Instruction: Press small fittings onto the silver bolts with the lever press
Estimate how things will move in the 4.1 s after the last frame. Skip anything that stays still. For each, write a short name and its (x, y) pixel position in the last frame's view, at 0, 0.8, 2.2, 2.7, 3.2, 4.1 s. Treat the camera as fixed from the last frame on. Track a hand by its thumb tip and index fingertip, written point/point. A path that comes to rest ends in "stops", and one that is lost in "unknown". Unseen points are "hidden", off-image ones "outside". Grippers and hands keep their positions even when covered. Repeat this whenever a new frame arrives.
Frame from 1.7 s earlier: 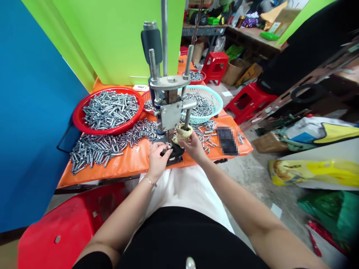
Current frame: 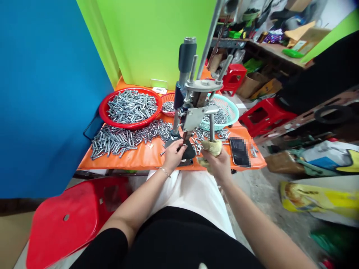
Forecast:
press lever wrapped in yellow cloth: (211, 149) (205, 146) (206, 147) (197, 138) stops
silver bolt: hidden hidden (176, 144) (179, 151) (179, 149) (186, 158)
left hand: (186, 146)/(187, 145) (150, 135)/(152, 130) (175, 145)/(176, 145) (183, 152)/(181, 153) (184, 149)/(182, 148) (189, 159)/(189, 160)
right hand: (201, 150)/(204, 145) (196, 148)/(202, 142) (197, 150)/(201, 144) (203, 150)/(207, 141) (217, 152)/(211, 154) (192, 152)/(190, 149)

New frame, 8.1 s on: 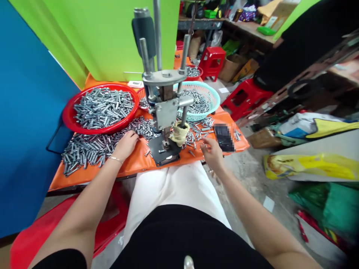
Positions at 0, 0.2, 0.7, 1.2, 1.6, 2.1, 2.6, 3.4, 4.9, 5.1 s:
press lever wrapped in yellow cloth: (179, 133) (179, 133) (179, 133) (179, 133) (179, 133) (179, 133) (179, 133) (182, 133) hidden (250, 146)
silver bolt: hidden hidden hidden hidden (131, 146) (164, 157) (168, 158) (166, 147) (168, 139) (168, 140)
small metal fitting: hidden hidden (192, 154) (192, 153) (183, 155) (168, 154) (170, 158) hidden hidden hidden
left hand: (138, 139)/(141, 141) (136, 139)/(138, 138) (133, 141)/(134, 141) (130, 144)/(129, 139) (134, 143)/(130, 144) (162, 157)/(162, 156) (171, 160)/(170, 156) (170, 147)/(170, 147) (171, 139)/(165, 145) (170, 139)/(165, 145)
right hand: (199, 144)/(199, 138) (196, 148)/(196, 145) (205, 147)/(202, 145) (195, 152)/(193, 149) (186, 157)/(185, 155) (172, 155)/(166, 154) (171, 154)/(167, 154) (177, 140)/(179, 132) unknown

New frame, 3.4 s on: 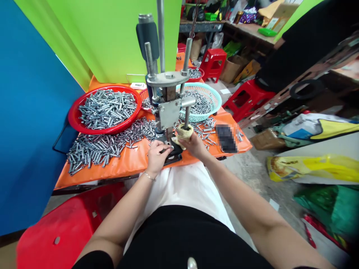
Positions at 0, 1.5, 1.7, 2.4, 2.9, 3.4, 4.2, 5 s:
press lever wrapped in yellow cloth: (184, 134) hidden (252, 145) (195, 143) (198, 149) (183, 133) stops
silver bolt: (168, 147) (170, 139) (170, 140) (168, 143) hidden hidden hidden hidden
silver bolt: hidden hidden hidden hidden hidden (138, 146) (170, 154) (170, 154)
left hand: (172, 147)/(172, 148) (173, 139)/(167, 146) (173, 139)/(168, 146) (171, 145)/(170, 141) (127, 147)/(125, 147) (139, 145)/(139, 145) (175, 159)/(175, 158) (173, 154)/(172, 154)

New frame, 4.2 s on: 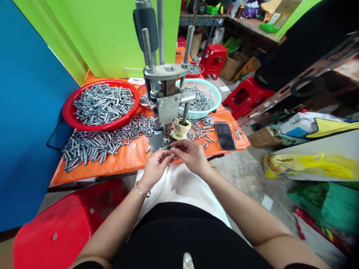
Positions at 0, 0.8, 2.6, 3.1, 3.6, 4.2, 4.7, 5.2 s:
press lever wrapped in yellow cloth: (181, 130) (181, 130) (193, 138) (209, 153) (196, 149) (191, 144) (185, 137) (199, 145)
silver bolt: (168, 151) (168, 151) (167, 142) (167, 146) hidden hidden hidden hidden
silver bolt: hidden hidden hidden hidden hidden (141, 138) (153, 143) (165, 139)
left hand: (173, 156)/(173, 155) (171, 151)/(170, 151) (167, 146)/(167, 138) (168, 139)/(167, 144) (115, 141)/(114, 143) (140, 138)/(142, 137) (154, 145)/(155, 143) (165, 140)/(165, 139)
right hand: (170, 149)/(170, 145) (175, 145)/(178, 133) (183, 140)/(187, 132) (225, 143)/(208, 133) (205, 142)/(194, 136) (189, 141)/(188, 138) (182, 137)/(182, 131) (187, 144)/(189, 140)

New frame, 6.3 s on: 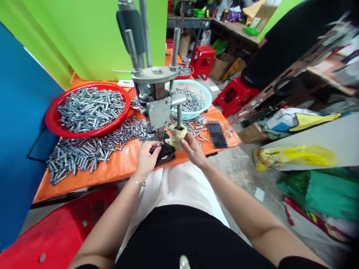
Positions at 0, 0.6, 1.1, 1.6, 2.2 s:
silver bolt: (159, 144) (164, 156) (170, 155) (168, 154) (165, 155)
small metal fitting: hidden hidden (177, 149) (169, 152) (167, 155)
left hand: (160, 147)/(160, 145) (165, 157)/(165, 154) (169, 157)/(171, 155) (169, 156)/(170, 155) (166, 154)/(166, 153)
right hand: (181, 139)/(179, 130) (187, 141)/(185, 140) (182, 144)/(178, 145) (171, 149)/(167, 152) (174, 139)/(179, 125)

